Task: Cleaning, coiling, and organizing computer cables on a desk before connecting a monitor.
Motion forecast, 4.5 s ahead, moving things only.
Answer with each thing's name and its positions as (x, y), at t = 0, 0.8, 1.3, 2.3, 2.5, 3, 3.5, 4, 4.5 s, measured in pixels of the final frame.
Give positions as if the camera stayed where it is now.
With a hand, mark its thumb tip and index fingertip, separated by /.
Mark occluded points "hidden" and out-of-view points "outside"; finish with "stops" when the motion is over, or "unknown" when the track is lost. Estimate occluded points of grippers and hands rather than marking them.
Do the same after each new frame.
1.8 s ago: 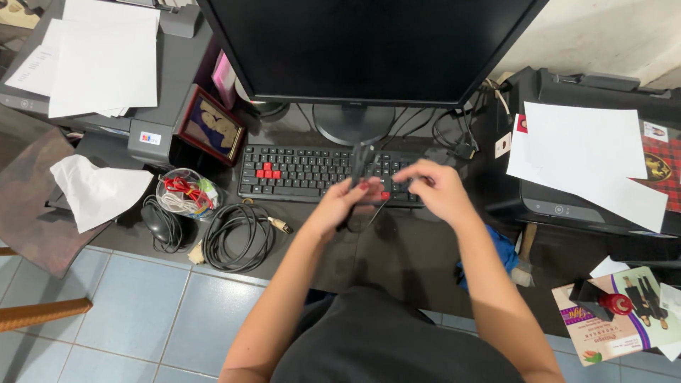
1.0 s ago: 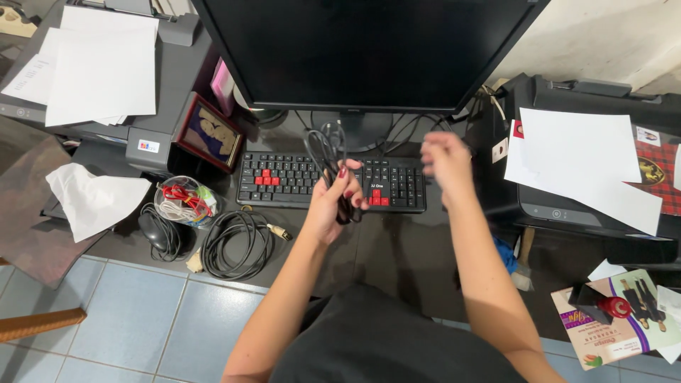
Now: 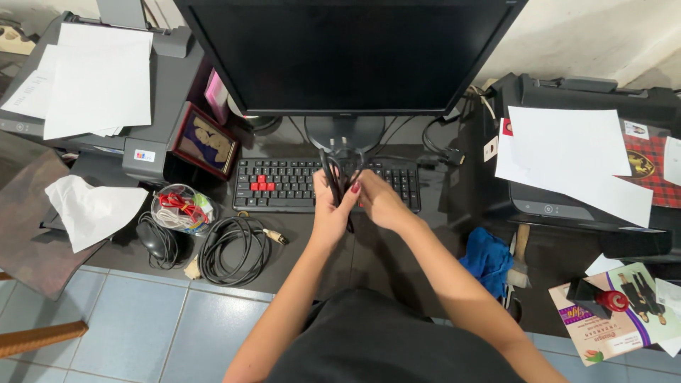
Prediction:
black power cord: (340, 183) (296, 161) (317, 175) (291, 235) (267, 246) (197, 269) (203, 258) (211, 254) (252, 228)
yellow rubber band: hidden hidden hidden hidden hidden hidden (253, 206) (259, 201) (276, 208)
left hand: (358, 185)/(359, 171) (306, 152)/(323, 158) (339, 185)/(301, 155) (323, 237)/(317, 241) (286, 231)/(290, 240) (212, 252)/(223, 252) (216, 241)/(225, 240) (223, 239)/(233, 237) (269, 220)/(270, 220)
right hand: (356, 195)/(351, 183) (330, 200)/(323, 188) (376, 174)/(367, 168) (267, 227)/(258, 192) (228, 215)/(219, 202) (249, 205)/(243, 206) (251, 207)/(248, 205) (260, 197)/(259, 195) (281, 212)/(270, 199)

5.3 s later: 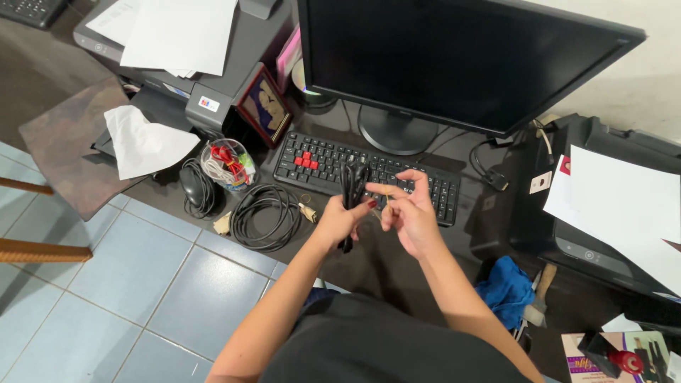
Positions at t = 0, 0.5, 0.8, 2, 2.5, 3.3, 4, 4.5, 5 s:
black power cord: (351, 200) (370, 198) (355, 178) (316, 159) (305, 201) (275, 194) (266, 191) stops
short black video adapter cable: (487, 168) (487, 168) (487, 168) (487, 168) (487, 168) (487, 168) (487, 168) (494, 170) (498, 196)
yellow rubber band: (389, 202) (359, 198) (349, 193) (331, 147) (300, 209) hidden hidden (265, 190) (265, 190)
left hand: (370, 205)/(368, 206) (367, 222)/(359, 222) (375, 198)/(360, 190) (317, 176)/(315, 163) (308, 211)/(303, 187) (265, 206)/(263, 192) (300, 185)/(297, 162) (403, 225)/(415, 209) (468, 206)/(462, 205)
right hand: (394, 202)/(405, 176) (354, 230)/(351, 185) (347, 209)/(367, 145) (311, 165)/(320, 123) (310, 175)/(304, 173) (302, 191)/(302, 185) (436, 207)/(431, 207) (478, 188)/(488, 176) (476, 222)/(479, 217)

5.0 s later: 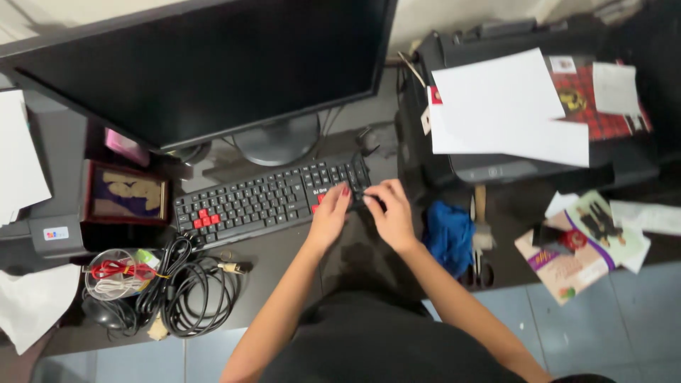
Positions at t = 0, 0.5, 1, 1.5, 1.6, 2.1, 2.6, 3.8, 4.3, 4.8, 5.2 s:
coiled black monitor cable with beige plugs: (200, 297) (200, 297) (200, 297) (200, 297) (200, 297) (200, 297) (200, 297) (200, 297) (200, 297) (206, 287) (209, 285)
short black video adapter cable: (364, 170) (379, 205) (369, 225) (322, 251) (310, 256) (196, 305) (116, 304) (118, 280) (116, 258) (292, 249) (287, 268)
clear plastic cup of red and white cables: (117, 276) (117, 276) (117, 276) (117, 276) (117, 276) (117, 276) (117, 276) (113, 281) (116, 254) (287, 245) (292, 257)
left hand: (349, 190)/(350, 187) (361, 200)/(378, 197) (348, 216)/(366, 215) (299, 233)/(310, 231) (283, 243)/(292, 232) (170, 295)/(185, 279) (94, 320)/(104, 301) (99, 307)/(98, 297) (37, 313)/(49, 295) (193, 294)/(180, 260) (178, 279)/(172, 267)
right hand: (365, 199)/(365, 194) (406, 226)/(407, 215) (423, 197)/(420, 200) (359, 203)/(365, 224) (309, 278)/(311, 204) (227, 337)/(182, 278) (133, 322)/(108, 281) (124, 257)/(121, 238) (138, 239)/(130, 232) (308, 232)/(306, 225) (319, 244)/(321, 231)

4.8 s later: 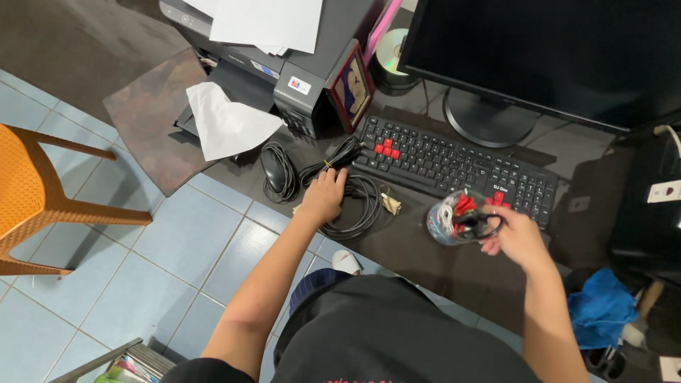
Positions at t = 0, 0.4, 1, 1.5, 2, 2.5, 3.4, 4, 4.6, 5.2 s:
coiled black monitor cable with beige plugs: (349, 205) (367, 206) (557, 183) outside outside outside (578, 160) (608, 137) (628, 162) (628, 162)
short black video adapter cable: (479, 223) (482, 241) stops
clear plastic cup of red and white cables: (460, 217) (458, 232) stops
left hand: (333, 203)/(342, 170) (344, 184)/(346, 171) (539, 162)/(551, 139) outside (636, 188)/(657, 174) outside outside outside (502, 171)/(517, 158) (421, 244)/(425, 228)
right hand: (493, 218)/(486, 210) (506, 235)/(504, 224) (560, 171)/(605, 137) outside outside outside (581, 136)/(552, 139) (621, 130)/(611, 100) outside (452, 269)/(471, 207)

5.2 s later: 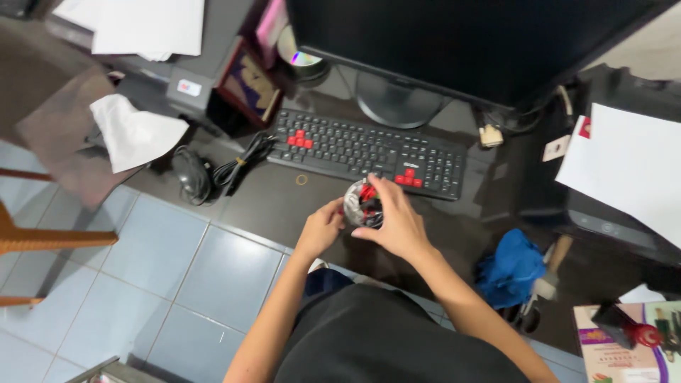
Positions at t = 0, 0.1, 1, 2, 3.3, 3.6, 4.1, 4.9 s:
black power cord: (243, 162) (243, 162) (323, 154) (591, 96) (535, 110) (523, 120) stops
clear plastic cup of red and white cables: (366, 203) (368, 201) (344, 194) stops
black mouse with wrapped cord: (191, 173) (191, 173) (191, 173) (191, 173) (191, 173) (191, 173) (191, 173) (216, 165)
left hand: (340, 217)/(346, 202) (333, 212)/(341, 204) (314, 172)/(310, 162) (494, 183)/(508, 158) (472, 199)/(486, 181) (476, 177)/(491, 162) (282, 181)/(286, 155) (236, 170)/(202, 174)
right hand: (356, 234)/(370, 175) (353, 228)/(374, 171) (328, 170)/(362, 133) (551, 121)/(597, 104) (514, 129)/(535, 115) (503, 143)/(516, 125) (363, 172)/(352, 166) (308, 203)/(299, 199)

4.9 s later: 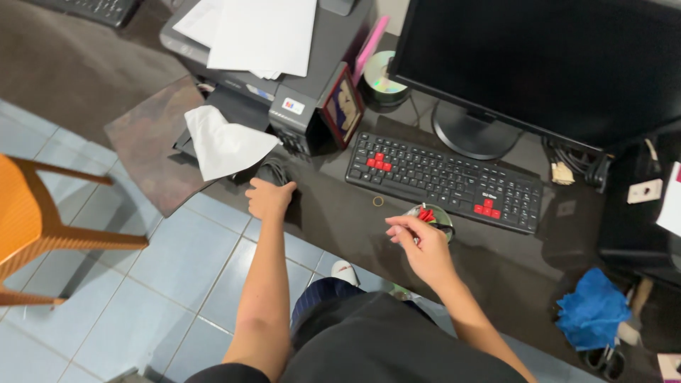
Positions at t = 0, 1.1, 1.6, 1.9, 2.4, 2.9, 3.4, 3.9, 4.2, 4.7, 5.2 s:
black mouse with wrapped cord: (275, 178) (557, 223) (558, 198) (566, 190) (588, 199) (588, 199) (588, 199) (573, 197) (589, 195) stops
loose white paper sheets: (671, 202) (671, 202) (671, 202) (671, 202) outside outside outside stops
left hand: (295, 185)/(260, 185) (550, 262)/(536, 206) (559, 232)/(537, 191) (559, 221)/(549, 183) outside/(666, 161) outside (620, 217)/(646, 183) (387, 220)/(376, 199) (378, 215)/(376, 212) (377, 203)/(372, 201) (420, 217)/(419, 217)
right hand: (397, 229)/(388, 223) (554, 215)/(555, 216) (557, 193)/(557, 194) (569, 193)/(590, 196) outside outside (661, 206)/(668, 197) (541, 208)/(549, 194) (526, 211)/(550, 191) (479, 221)/(492, 201) (457, 224)/(460, 212)

